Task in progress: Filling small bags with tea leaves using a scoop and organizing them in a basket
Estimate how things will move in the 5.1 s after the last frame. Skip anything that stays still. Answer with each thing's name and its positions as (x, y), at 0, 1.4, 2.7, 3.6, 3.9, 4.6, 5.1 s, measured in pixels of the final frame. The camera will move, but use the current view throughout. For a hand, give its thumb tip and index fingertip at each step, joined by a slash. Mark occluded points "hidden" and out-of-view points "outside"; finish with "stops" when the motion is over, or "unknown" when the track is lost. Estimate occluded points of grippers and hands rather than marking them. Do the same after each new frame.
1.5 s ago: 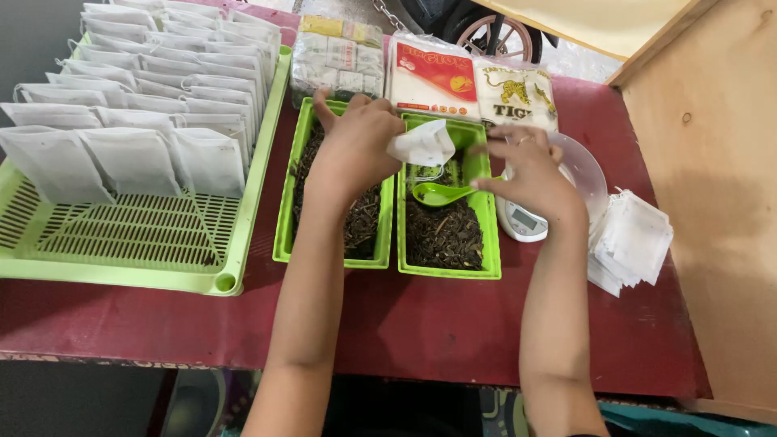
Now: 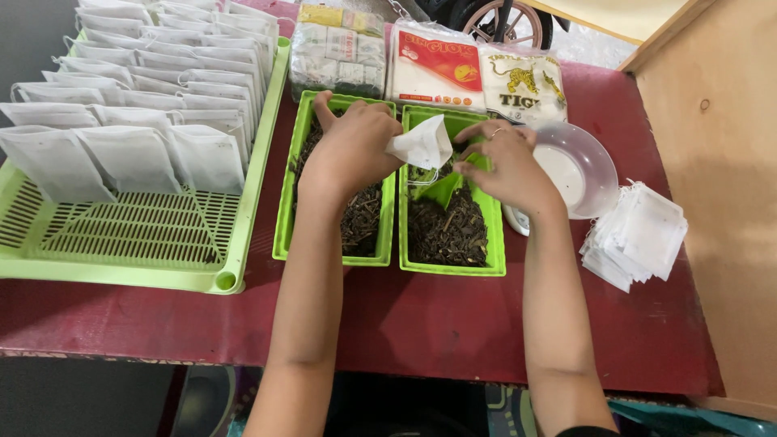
white drawstring tea bag: (421, 143) (429, 150) (424, 132) (452, 139) (460, 142) (478, 117) (489, 119)
green plastic scoop: (452, 183) (500, 125) (454, 182) (452, 196) stops
left hand: (394, 153)/(397, 146) (437, 175)/(401, 179) (425, 160)/(410, 144) (450, 190)/(427, 131) (442, 179)/(434, 167) (445, 166)/(434, 149) (439, 160)/(432, 158)
right hand: (455, 167)/(456, 165) (534, 116)/(528, 116) (461, 166)/(489, 179) (485, 130)/(490, 131) (502, 133)/(496, 132) (468, 159)/(463, 141) (468, 166)/(473, 126)

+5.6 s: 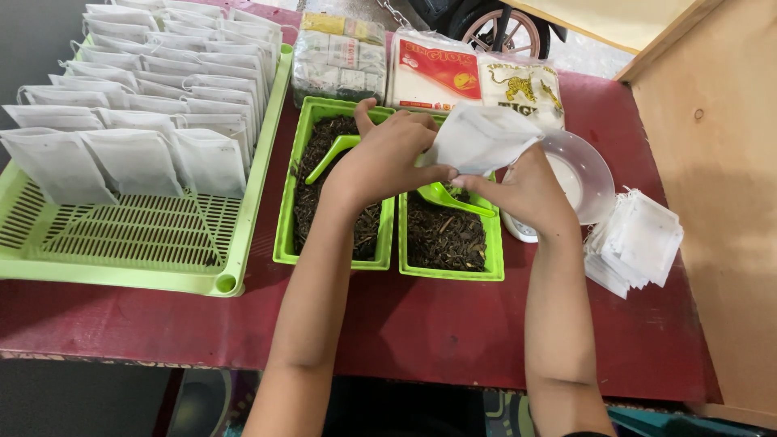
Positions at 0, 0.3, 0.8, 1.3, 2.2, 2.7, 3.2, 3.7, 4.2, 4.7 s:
white drawstring tea bag: (483, 138) (477, 137) (479, 143) (478, 150) (455, 164) (461, 165) (451, 156) (459, 160) (446, 143) (436, 139)
left hand: (452, 174)/(428, 162) (452, 170)/(433, 161) (460, 175)/(448, 154) (470, 176)/(458, 139) (454, 158)/(460, 132) (469, 159)/(464, 142) (446, 137)/(439, 136) (473, 193)/(464, 133) (429, 179)/(418, 156) (412, 168)/(408, 151)
right hand: (445, 178)/(477, 115) (475, 161)/(473, 141) (475, 160)/(482, 140) (482, 147)/(493, 143) (472, 152)/(479, 140) (474, 145)/(469, 137) (481, 148)/(482, 137) (490, 140)/(487, 137) (489, 142)/(490, 123) (472, 203)/(481, 201)

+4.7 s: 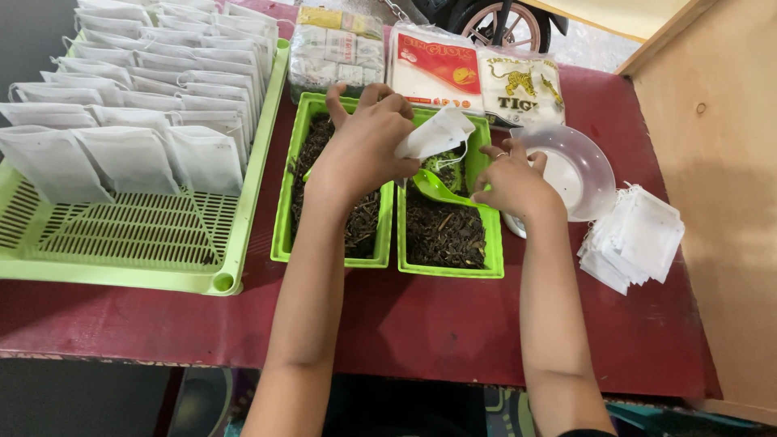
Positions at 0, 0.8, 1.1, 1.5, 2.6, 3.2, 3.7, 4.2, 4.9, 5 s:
white drawstring tea bag: (433, 136) (434, 134) (433, 133) (431, 135) (420, 163) (432, 153) (423, 139) (429, 143) (440, 135) (445, 136)
green plastic scoop: (447, 195) (450, 175) (446, 157) (448, 187) (505, 131) (502, 124) (518, 111) (447, 182) (454, 188) (454, 188)
left hand: (410, 166)/(405, 149) (409, 165)/(404, 146) (406, 163)/(401, 147) (403, 165)/(397, 148) (386, 181)/(387, 176) (424, 172)/(404, 175) (412, 162)/(402, 171) (414, 165)/(410, 157) (431, 164)/(421, 150) (441, 169)/(425, 151)
right hand: (471, 201)/(480, 198) (461, 165)/(466, 154) (459, 156)/(465, 148) (449, 176)/(455, 168) (545, 113)/(544, 116) (534, 133)/(533, 123) (552, 107)/(554, 106) (456, 165)/(466, 163) (434, 160)/(451, 143) (439, 155)/(450, 142)

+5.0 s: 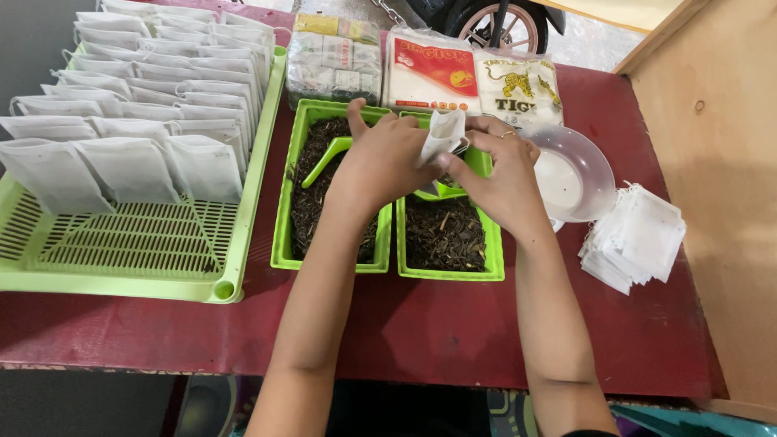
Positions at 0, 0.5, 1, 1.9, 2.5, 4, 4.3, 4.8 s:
white drawstring tea bag: (442, 138) (448, 145) (460, 118) (468, 120) (475, 131) (469, 149) (461, 137) (468, 159)
left hand: (439, 171)/(423, 154) (438, 196)/(410, 151) (435, 165)/(421, 147) (445, 166)/(425, 153) (448, 179)/(441, 160) (445, 156)/(445, 152) (441, 152)/(436, 141) (464, 165)/(459, 137)
right hand: (436, 158)/(447, 144) (473, 144)/(472, 147) (461, 147)/(462, 118) (458, 160)/(453, 139) (467, 142)/(467, 150) (463, 154)/(474, 147) (471, 149)/(477, 151) (465, 150)/(479, 145)

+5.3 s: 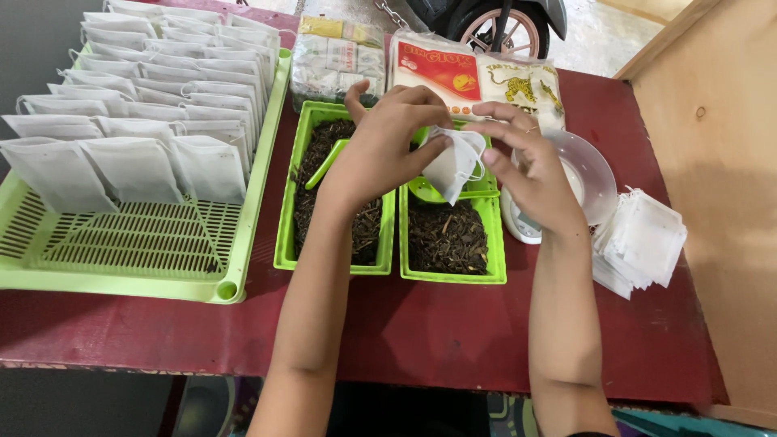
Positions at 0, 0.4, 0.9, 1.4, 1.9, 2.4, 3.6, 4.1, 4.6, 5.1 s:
white drawstring tea bag: (453, 161) (460, 164) (454, 163) (452, 161) (459, 164) (457, 147) (443, 139) (443, 140) (438, 140) (432, 148)
green plastic scoop: (448, 195) (448, 195) (448, 195) (448, 195) (448, 195) (448, 195) (448, 178) (449, 171) (450, 192) (476, 170)
left hand: (445, 145)/(448, 135) (455, 164)/(449, 129) (451, 145)/(448, 142) (449, 141)/(445, 142) (478, 195)/(467, 142) (437, 186)/(431, 160) (420, 175)/(408, 154) (419, 177)/(406, 154) (413, 170)/(401, 152) (410, 177)/(396, 164)
right hand: (482, 151)/(462, 128) (468, 155)/(481, 148) (474, 149)/(488, 147) (477, 142)/(481, 141) (489, 145)/(492, 140) (506, 132)/(502, 121) (473, 170)/(478, 167) (471, 155)/(478, 157) (458, 177)/(465, 171) (499, 147)/(502, 149)

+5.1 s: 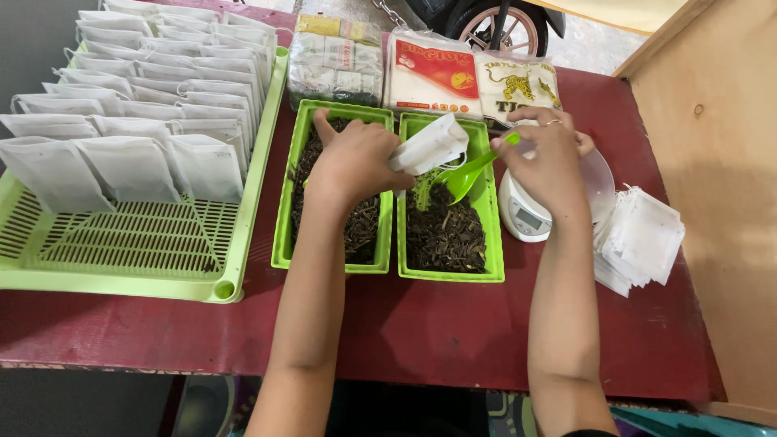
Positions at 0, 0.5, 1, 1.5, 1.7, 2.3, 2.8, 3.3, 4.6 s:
white drawstring tea bag: (430, 147) (420, 156) (438, 164) (438, 164) (438, 164) (410, 147) (437, 125) (461, 123) (477, 111)
green plastic scoop: (474, 169) (512, 133) (482, 146) (486, 143) (487, 145) (510, 134) (457, 191) (450, 200) (450, 200)
left hand: (407, 176)/(393, 163) (390, 187)/(375, 177) (410, 199)/(393, 185) (413, 194)/(395, 179) (411, 195)/(395, 184) (399, 191)/(375, 175) (428, 162)/(399, 155) (451, 170)/(422, 149) (454, 153)/(446, 145)
right hand: (496, 146)/(499, 147) (561, 108)/(558, 114) (522, 122)/(519, 130) (522, 125)/(528, 130) (520, 124)/(526, 133) (552, 110)/(553, 122) (473, 170)/(483, 169) (460, 147)/(459, 126) (499, 128)/(489, 127)

